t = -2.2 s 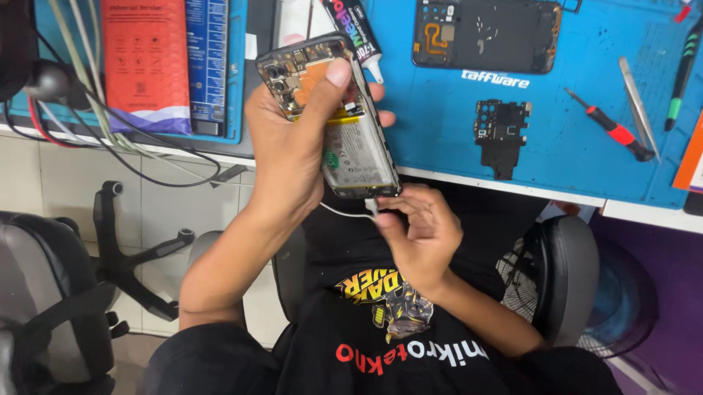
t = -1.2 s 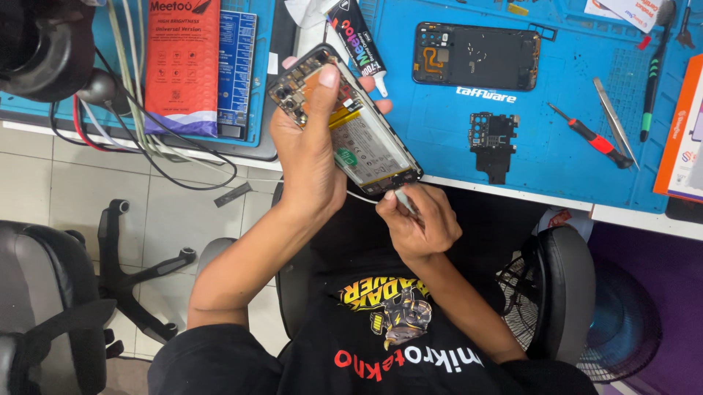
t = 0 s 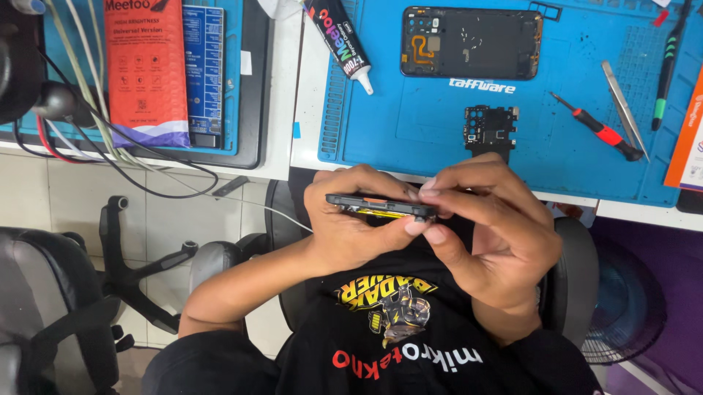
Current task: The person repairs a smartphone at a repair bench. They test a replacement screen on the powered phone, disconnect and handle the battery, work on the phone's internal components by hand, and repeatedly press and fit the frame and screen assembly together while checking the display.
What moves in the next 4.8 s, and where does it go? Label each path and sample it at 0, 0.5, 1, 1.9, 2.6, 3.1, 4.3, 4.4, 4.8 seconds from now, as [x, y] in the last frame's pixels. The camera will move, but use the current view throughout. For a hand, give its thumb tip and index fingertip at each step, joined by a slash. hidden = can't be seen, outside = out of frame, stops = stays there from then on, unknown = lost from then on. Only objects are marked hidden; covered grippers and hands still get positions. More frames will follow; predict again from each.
opened smartphone with replacement screen: [380, 206] [380, 209] [388, 206] [392, 203] [387, 203] [401, 194] stops
left hand: [421, 217]/[405, 196] [424, 219]/[404, 198] [429, 213]/[409, 200] [426, 206]/[407, 194] [423, 202]/[401, 188] [428, 198]/[411, 179] [430, 196]/[416, 183] stops
right hand: [419, 223]/[433, 190] [427, 224]/[431, 198] [438, 210]/[447, 190] [436, 195]/[444, 178] [423, 203]/[433, 173] [444, 177]/[450, 166] [441, 178]/[451, 168] [443, 174]/[451, 165] [446, 179]/[451, 172]

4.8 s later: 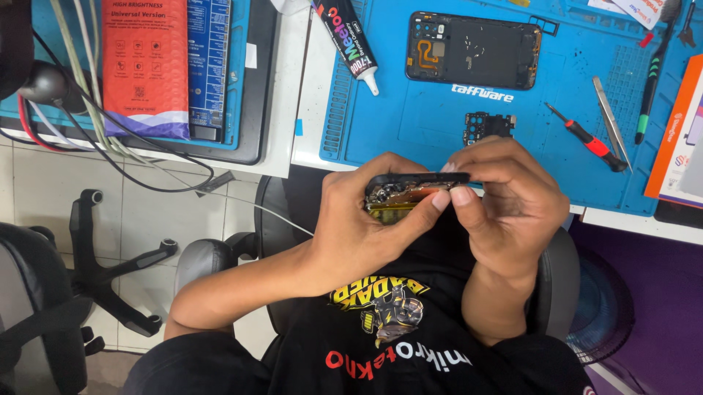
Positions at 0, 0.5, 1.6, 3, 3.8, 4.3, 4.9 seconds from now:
opened smartphone with replacement screen: [413, 191] [412, 188] [409, 187] [338, 258] [355, 266] [364, 259] [369, 258]
left hand: [441, 195]/[428, 184] [445, 193]/[430, 180] [442, 195]/[426, 193] [302, 206]/[389, 242] [348, 204]/[415, 269] [363, 191]/[415, 247] [369, 205]/[435, 254]
right hand: [454, 181]/[458, 175] [460, 177]/[464, 164] [453, 179]/[463, 166] [441, 222]/[449, 185] [397, 198]/[387, 184] [399, 181]/[392, 177] [416, 201]/[400, 190]

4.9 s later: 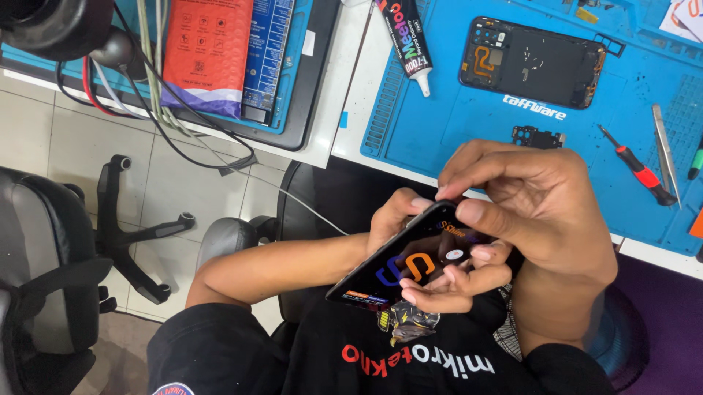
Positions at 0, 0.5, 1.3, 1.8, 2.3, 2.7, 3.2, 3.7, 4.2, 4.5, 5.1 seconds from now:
opened smartphone with replacement screen: [409, 259] [461, 242] [460, 218] [453, 211] [432, 184] [447, 193] [451, 193] [436, 168] [437, 189] [432, 179] [411, 138]
white charging cable: [319, 215] [319, 215] [319, 215] [319, 215] [319, 215] [319, 215] [319, 215] [319, 215] [354, 237] [376, 230] [394, 237]
left hand: [417, 206]/[477, 264] [503, 243]/[478, 205] [491, 224]/[476, 196] [489, 213]/[470, 181] [445, 138]/[448, 113] [471, 179]/[465, 131] [475, 190]/[470, 148] [431, 117]/[452, 98] [454, 131]/[474, 121] [450, 142]/[465, 120] [410, 95]/[431, 75]
right hand: [464, 209]/[449, 195] [569, 213]/[546, 169] [517, 208]/[525, 197] [514, 192]/[518, 180] [481, 215]/[469, 216] [475, 193]/[476, 186] [477, 192]/[481, 183] [482, 219]/[476, 209] [403, 254]/[404, 224] [440, 250]/[442, 240] [418, 244]/[428, 229]

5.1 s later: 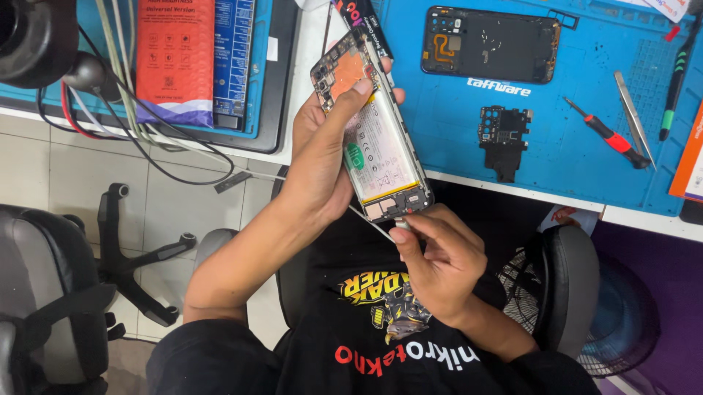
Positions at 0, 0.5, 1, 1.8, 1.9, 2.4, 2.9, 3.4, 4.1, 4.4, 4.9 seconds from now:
opened smartphone with replacement screen: [372, 125] [360, 115] [356, 111] [387, 136] [387, 137] [378, 134] [398, 179] [408, 182] [416, 167] stops
white charging cable: [371, 225] [377, 241] [373, 230] [378, 225] [378, 225] [378, 225] [356, 250] [358, 255] [376, 233] stops
left hand: [363, 83]/[384, 64] [356, 94]/[356, 58] [367, 94]/[352, 58] [406, 121]/[411, 90] [408, 123]/[413, 94] [403, 121]/[406, 93] [366, 105]/[412, 99] [384, 118]/[395, 132] [386, 110]/[406, 113] stops
right hand: [397, 229]/[405, 214] [402, 218]/[410, 203] [400, 209]/[430, 165] [422, 187]/[422, 171] [419, 189]/[422, 175] [412, 186]/[419, 153] [422, 196]/[393, 187] [435, 195]/[371, 180] [469, 199]/[380, 184] [463, 196]/[382, 184] [467, 196]/[385, 175]

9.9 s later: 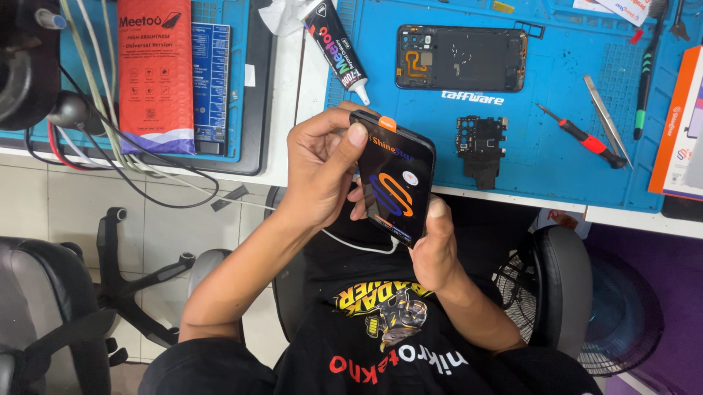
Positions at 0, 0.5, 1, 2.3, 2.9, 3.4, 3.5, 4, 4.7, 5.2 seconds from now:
opened smartphone with replacement screen: [393, 177] [396, 178] [400, 181] [437, 188] [431, 182] stops
left hand: [358, 127]/[377, 134] [363, 129]/[382, 135] [364, 131]/[384, 139] [413, 133]/[427, 143] [407, 125]/[420, 139] stops
right hand: [447, 197]/[367, 189] [449, 200]/[370, 189] [452, 200]/[371, 191] [488, 208]/[404, 190] [477, 197]/[401, 181] [483, 201]/[399, 186] [483, 202]/[398, 187] [474, 205]/[404, 186] [473, 209]/[397, 188] [475, 215]/[397, 187]

